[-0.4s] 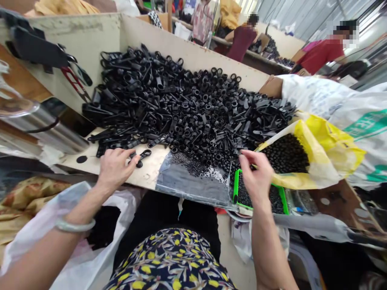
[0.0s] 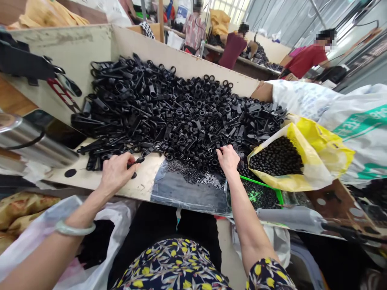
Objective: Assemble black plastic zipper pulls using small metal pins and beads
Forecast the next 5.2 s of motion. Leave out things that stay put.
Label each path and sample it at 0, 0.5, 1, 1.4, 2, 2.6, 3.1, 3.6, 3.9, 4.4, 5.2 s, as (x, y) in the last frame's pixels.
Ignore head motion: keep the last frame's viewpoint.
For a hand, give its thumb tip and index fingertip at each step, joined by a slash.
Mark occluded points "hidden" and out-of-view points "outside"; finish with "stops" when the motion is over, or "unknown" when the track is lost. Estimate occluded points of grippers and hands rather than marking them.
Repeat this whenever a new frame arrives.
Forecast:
black plastic ring pull: (137, 162) (154, 167) (165, 181) (174, 179) (168, 180) (176, 185) (178, 184) (181, 184) (181, 185) (182, 188) (174, 192)
flat black plastic tab: hidden hidden (223, 134) (224, 139) (185, 181) (191, 191) (183, 193) (185, 192) (184, 193) (186, 196) (179, 201)
left hand: (138, 163)/(134, 164) (158, 167)/(153, 162) (171, 181)/(165, 174) (181, 180)/(177, 175) (177, 184)/(173, 174) (178, 187)/(183, 180) (182, 187)/(185, 180) (184, 187)/(188, 184) (185, 188)/(189, 186) (187, 187)/(190, 190) (177, 192)/(180, 194)
right hand: (218, 150)/(219, 151) (240, 133)/(238, 132) (226, 137)/(221, 138) (224, 142)/(222, 140) (190, 183)/(189, 184) (195, 202)/(193, 191) (187, 204)/(184, 191) (187, 202)/(184, 192) (186, 203)/(184, 196) (186, 205)/(183, 198) (176, 204)/(176, 211)

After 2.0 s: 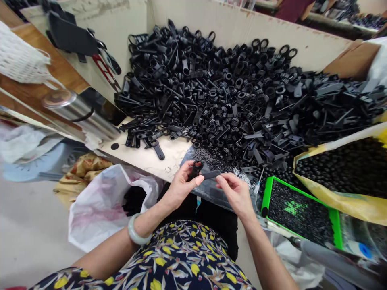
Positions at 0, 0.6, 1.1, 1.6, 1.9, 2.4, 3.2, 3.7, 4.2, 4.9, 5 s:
black plastic ring pull: (195, 172) (202, 179) (205, 179) (208, 179) (208, 180) (209, 183) (199, 186) (217, 180) (218, 183) (223, 187) (223, 196)
flat black plastic tab: (211, 174) (218, 188) (209, 187) (211, 186) (210, 187) (211, 191) (204, 194) (220, 182) (222, 187) hidden hidden
left hand: (203, 176)/(199, 164) (204, 180)/(210, 174) (208, 181)/(211, 174) (211, 182)/(215, 178) (211, 183)/(215, 180) (214, 183)/(216, 186) (202, 186)/(205, 187) (210, 165)/(215, 165) (222, 157)/(221, 159) (227, 192)/(228, 187) (228, 198)/(234, 195)
right hand: (217, 178)/(215, 178) (220, 200)/(219, 188) (211, 199)/(211, 187) (211, 197)/(210, 187) (210, 199)/(210, 191) (210, 200)/(208, 193) (200, 197)/(199, 204) (227, 193)/(221, 185) (231, 199)/(224, 191) (228, 196)/(225, 188) (242, 199)/(238, 190)

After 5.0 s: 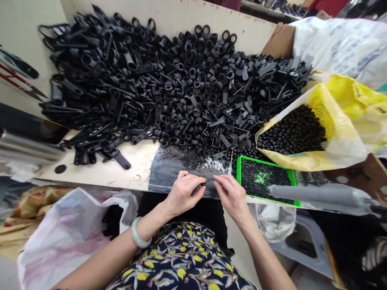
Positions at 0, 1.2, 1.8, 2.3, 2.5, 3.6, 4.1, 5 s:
gray electric screwdriver: (320, 196) (320, 196) (320, 196) (320, 196) (320, 196) (320, 196) (320, 196) (244, 179)
right hand: (216, 183)/(212, 176) (208, 169)/(205, 170) (207, 168)/(207, 171) (210, 174)/(209, 173) (210, 179)/(209, 177) (220, 210)/(216, 204) (284, 208)/(304, 181) (215, 175)/(218, 170)

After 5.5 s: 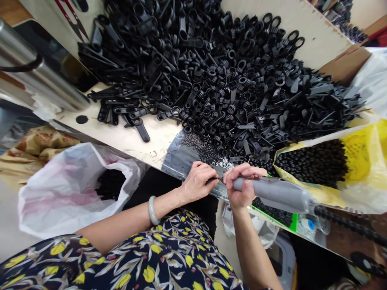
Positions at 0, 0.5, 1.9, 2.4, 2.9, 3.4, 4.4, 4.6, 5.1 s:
gray electric screwdriver: (275, 193) (272, 186) hidden (327, 236) stops
black plastic ring pull: (211, 180) (211, 179) (106, 185) hidden hidden hidden hidden hidden hidden
black plastic ring pull: (142, 130) (142, 130) (142, 130) (142, 124) (148, 131) (151, 132) (183, 157) (185, 158) (175, 157)
flat black plastic tab: hidden hidden hidden hidden hidden hidden hidden (246, 156) (222, 177)
left hand: (217, 180)/(216, 182) (219, 180)/(217, 180) (114, 182)/(117, 178) (152, 127)/(144, 121) (150, 135)/(151, 127) (151, 137)/(154, 130) (192, 161)/(190, 150) (193, 162)/(192, 154) (185, 160)/(182, 153)

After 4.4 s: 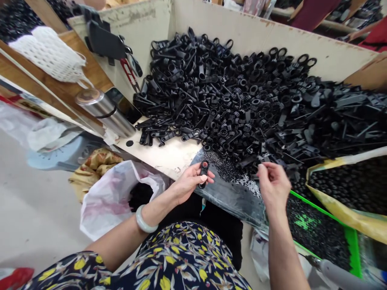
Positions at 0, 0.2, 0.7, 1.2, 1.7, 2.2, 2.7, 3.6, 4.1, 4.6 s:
black plastic ring pull: (203, 173) (205, 175) (196, 173) (195, 170) (193, 152) (190, 152) (187, 155) (209, 170) stops
flat black plastic tab: hidden (263, 173) (240, 193) (231, 178) (223, 170) (223, 170) (223, 170) hidden hidden hidden
left hand: (212, 178)/(210, 167) (213, 179)/(211, 170) (206, 176)/(202, 170) (204, 173)/(204, 164) (198, 158)/(201, 157) (199, 163)/(195, 162) (196, 164)/(198, 165) (221, 174)/(220, 177) (215, 171)/(218, 167) (215, 171)/(217, 171)
right hand: (262, 164)/(264, 164) (253, 166)/(256, 164) (235, 196)/(237, 189) (224, 177)/(225, 180) (220, 176)/(219, 179) (210, 176)/(209, 178) (214, 173)/(211, 175) (225, 176)/(222, 177) (222, 171)/(219, 170) (220, 171)/(218, 170)

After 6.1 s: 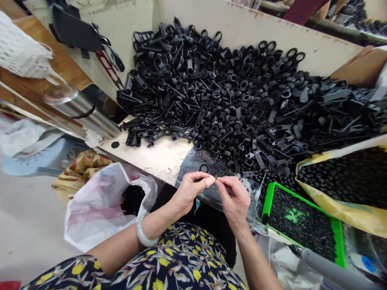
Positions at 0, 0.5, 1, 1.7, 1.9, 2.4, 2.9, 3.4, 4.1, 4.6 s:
black plastic ring pull: (202, 172) (201, 174) (206, 187) (210, 184) (210, 183) (210, 184) (209, 182) (209, 184) stops
left hand: (215, 180)/(214, 182) (213, 182)/(214, 185) (219, 193)/(221, 184) (217, 192)/(217, 181) (217, 186)/(216, 181) (216, 182)/(219, 184) (220, 183)/(217, 180) (216, 187)/(214, 181) stops
right hand: (218, 182)/(217, 180) (218, 185)/(213, 183) (229, 182)/(226, 180) (219, 188)/(216, 185) (223, 186)/(219, 185) (227, 186)/(225, 185) (228, 185)/(226, 183) (228, 182)/(226, 182) (225, 184)/(223, 183) (227, 185)/(226, 185)

